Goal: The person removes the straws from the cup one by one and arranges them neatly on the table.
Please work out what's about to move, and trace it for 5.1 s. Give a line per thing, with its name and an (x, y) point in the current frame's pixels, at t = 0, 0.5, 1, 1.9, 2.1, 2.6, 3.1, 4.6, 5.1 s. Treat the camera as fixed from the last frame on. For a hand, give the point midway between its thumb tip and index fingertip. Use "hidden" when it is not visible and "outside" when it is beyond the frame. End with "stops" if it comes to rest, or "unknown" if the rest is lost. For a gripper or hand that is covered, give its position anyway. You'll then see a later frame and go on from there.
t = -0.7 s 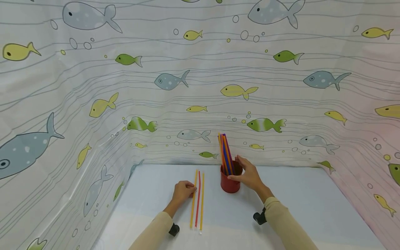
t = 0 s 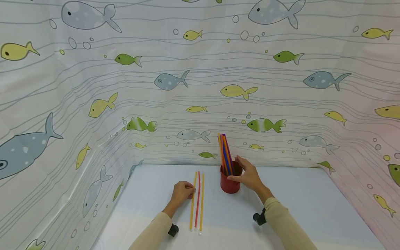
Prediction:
left hand: (191, 190) (190, 191) (191, 189) (207, 171) (212, 168) (217, 164) (217, 160) (220, 159) (221, 159)

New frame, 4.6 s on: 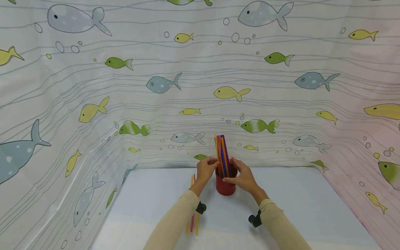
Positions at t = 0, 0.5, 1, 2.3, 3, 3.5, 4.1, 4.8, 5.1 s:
yellow straw: (218, 158) (218, 159) (219, 159) (211, 152) (204, 147) (200, 149) (199, 160) (194, 176) (190, 181)
left hand: (215, 162) (216, 161) (215, 161) (207, 151) (201, 145) (197, 149) (195, 158) (189, 170) (186, 175)

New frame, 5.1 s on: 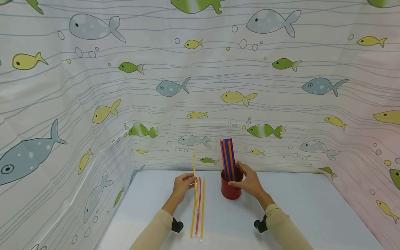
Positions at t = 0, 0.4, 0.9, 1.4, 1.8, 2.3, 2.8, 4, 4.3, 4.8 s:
yellow straw: (196, 183) (192, 189) (190, 195) (190, 199) (192, 201) (192, 201) (191, 202) stops
left hand: (192, 177) (188, 184) (186, 189) (187, 193) (189, 196) (189, 197) (189, 197) (190, 200) stops

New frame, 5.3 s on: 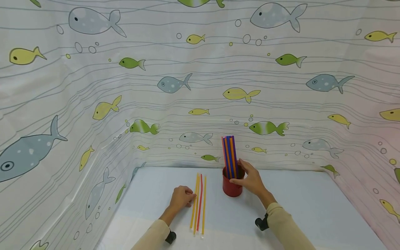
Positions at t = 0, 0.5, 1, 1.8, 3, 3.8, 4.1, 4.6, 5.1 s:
pinkish-red straw: (225, 158) (225, 158) (225, 158) (225, 158) (224, 160) (223, 155) (222, 153) (217, 149) (209, 152)
left hand: (191, 196) (196, 187) (206, 176) (216, 163) (222, 161) (220, 153) (219, 150) (213, 144) (206, 149)

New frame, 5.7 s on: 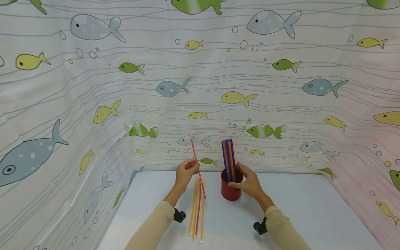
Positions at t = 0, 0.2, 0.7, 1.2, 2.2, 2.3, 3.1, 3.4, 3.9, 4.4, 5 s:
pinkish-red straw: (198, 169) (197, 172) (192, 182) (188, 192) (190, 200) stops
left hand: (195, 164) (193, 167) (189, 176) (185, 185) (187, 193) (188, 193) (188, 194) (188, 195) (187, 195) (190, 187) (218, 176)

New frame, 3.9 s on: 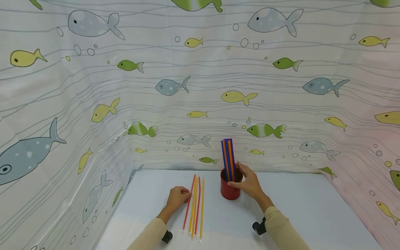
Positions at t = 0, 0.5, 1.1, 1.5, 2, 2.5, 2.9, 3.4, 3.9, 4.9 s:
left hand: (187, 195) (190, 186) (217, 176) (223, 177) (227, 174) stops
right hand: (230, 173) (229, 173) (229, 174) (229, 174) (231, 172) (234, 171) (235, 170) (239, 162) (234, 164) (234, 161)

